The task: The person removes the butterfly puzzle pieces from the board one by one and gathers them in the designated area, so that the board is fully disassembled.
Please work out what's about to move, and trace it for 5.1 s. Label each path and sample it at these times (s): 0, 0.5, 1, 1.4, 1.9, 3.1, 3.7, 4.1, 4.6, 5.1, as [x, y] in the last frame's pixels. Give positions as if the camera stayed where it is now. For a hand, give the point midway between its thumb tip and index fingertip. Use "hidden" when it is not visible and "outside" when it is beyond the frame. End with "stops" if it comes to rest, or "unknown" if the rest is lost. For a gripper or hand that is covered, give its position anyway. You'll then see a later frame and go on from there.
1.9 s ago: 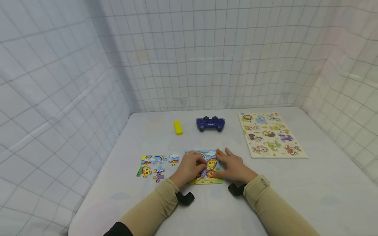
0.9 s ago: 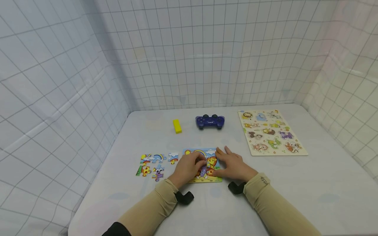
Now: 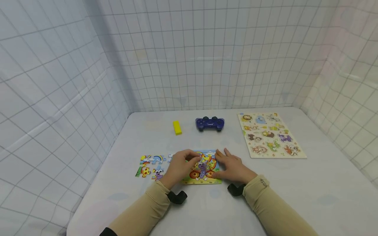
yellow wing puzzle piece: [205, 159] [178, 157] [173, 171] stops
green corner puzzle piece with red arc: [192, 176] [192, 176] [192, 176] [192, 176] [192, 176] [192, 176] [190, 176] [191, 176] [190, 174] [174, 171]
left hand: [194, 158] [169, 157] [162, 170] [161, 171] [160, 172] [182, 176] [181, 175] [181, 175] [180, 169] [164, 168]

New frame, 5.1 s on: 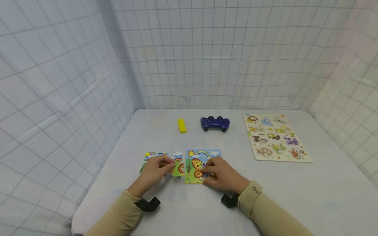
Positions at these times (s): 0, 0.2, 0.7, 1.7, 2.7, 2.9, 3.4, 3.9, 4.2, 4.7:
green corner puzzle piece with red arc: [178, 170] [157, 177] [142, 186] stops
left hand: [169, 166] [150, 172] [135, 181] [191, 170] [192, 173] [193, 174] [194, 173] [194, 171] [194, 172] [186, 170]
right hand: [195, 177] [195, 177] [196, 177] [197, 177] [207, 177] stops

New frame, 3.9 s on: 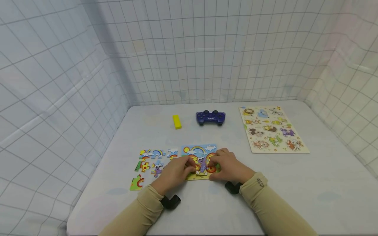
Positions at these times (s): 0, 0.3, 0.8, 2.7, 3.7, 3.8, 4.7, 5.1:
purple butterfly body puzzle piece: [201, 171] [201, 171] [196, 169] [160, 182] [155, 182] stops
left hand: [190, 168] [189, 169] [181, 167] [156, 178] [201, 167] stops
right hand: [203, 173] [203, 174] [203, 174] [203, 173] [207, 153] stops

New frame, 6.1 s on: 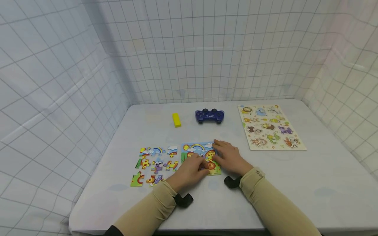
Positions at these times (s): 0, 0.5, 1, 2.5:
corner puzzle piece with orange wing: [213, 167] [213, 168] [212, 168] [178, 166]
left hand: [202, 170] [202, 170] [200, 164] [169, 163]

